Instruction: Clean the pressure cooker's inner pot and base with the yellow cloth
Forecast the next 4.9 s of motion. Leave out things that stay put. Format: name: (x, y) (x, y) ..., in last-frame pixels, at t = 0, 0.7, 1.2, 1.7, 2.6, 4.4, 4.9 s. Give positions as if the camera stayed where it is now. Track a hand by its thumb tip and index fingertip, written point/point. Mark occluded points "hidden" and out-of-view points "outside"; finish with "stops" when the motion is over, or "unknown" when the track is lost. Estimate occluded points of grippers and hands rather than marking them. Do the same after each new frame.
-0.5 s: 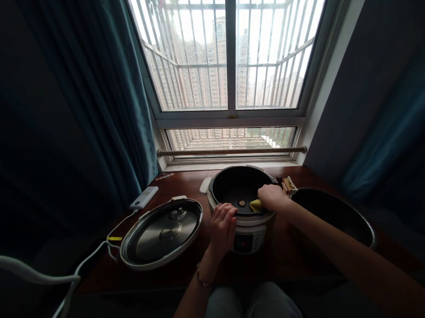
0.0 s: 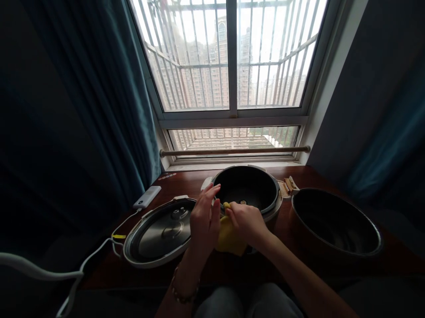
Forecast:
yellow cloth: (230, 233) (242, 230) (216, 186) (229, 174) (215, 188) (244, 178) (237, 190)
left hand: (219, 202)/(224, 190) (244, 218)/(242, 216) (217, 184)/(223, 185) (232, 173)/(238, 164) (225, 202)/(223, 200) (238, 218)/(241, 212) (238, 219)/(241, 212)
right hand: (230, 210)/(232, 214) (265, 203)/(262, 212) (264, 203)/(264, 213) (265, 203)/(264, 212) (265, 203)/(264, 212) (241, 178)/(240, 185) unknown

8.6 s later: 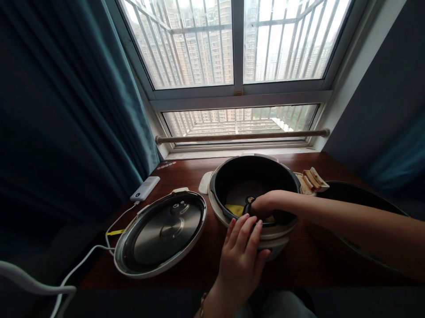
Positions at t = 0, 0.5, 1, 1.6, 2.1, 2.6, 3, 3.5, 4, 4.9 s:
yellow cloth: hidden hidden (280, 205) (280, 205) (261, 220) (256, 179) (254, 160) (219, 169) (241, 215) (262, 163)
left hand: (265, 249)/(262, 223) (265, 248)/(262, 224) (264, 247)/(263, 224) (260, 249)/(264, 226) (273, 209)/(269, 219) unknown

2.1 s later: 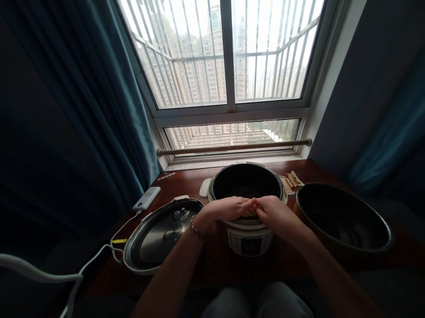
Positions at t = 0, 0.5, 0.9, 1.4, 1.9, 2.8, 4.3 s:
yellow cloth: (250, 212) (247, 182) (246, 167) (216, 175) (233, 206) (252, 169) (274, 195)
right hand: (254, 205)/(251, 211) (273, 216)/(267, 208) (276, 215)/(269, 208) (277, 215)/(268, 207) (254, 209)/(249, 196) (253, 168)/(253, 169) (280, 210)/(278, 205)

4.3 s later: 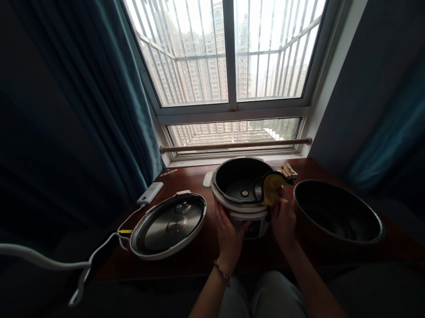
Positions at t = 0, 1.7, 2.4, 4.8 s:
yellow cloth: (271, 188) (285, 230) stops
dark inner pot: (337, 215) (338, 213) (338, 214) (247, 165)
left hand: (248, 221)/(221, 203) (306, 218)/(299, 211) (302, 203)/(306, 198) (182, 167)/(202, 159)
right hand: (276, 203)/(274, 198) (400, 194)/(386, 200) (388, 193)/(368, 199) (284, 138)/(284, 134)

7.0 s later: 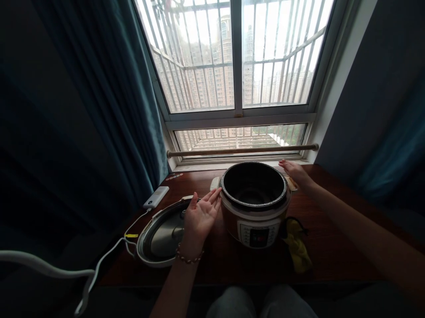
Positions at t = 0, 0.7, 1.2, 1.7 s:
left hand: (199, 192)/(214, 186) (213, 192)/(212, 187) (213, 209)/(207, 202) (228, 281)/(230, 270)
right hand: (282, 162)/(280, 164) (296, 177)/(293, 169) (301, 185)/(306, 174) (294, 232)/(293, 231)

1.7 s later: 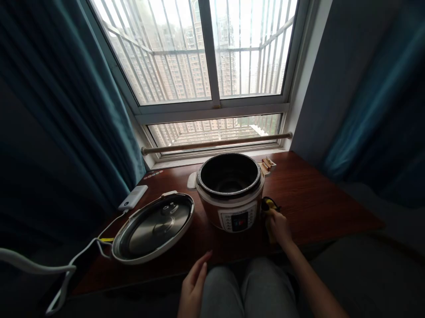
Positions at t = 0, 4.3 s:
yellow cloth: (271, 221) (299, 219)
pressure cooker lid: (153, 228) (196, 163)
left hand: (206, 263)/(210, 253) (187, 138)/(187, 138)
right hand: (268, 212)/(268, 212) (273, 176)/(265, 170)

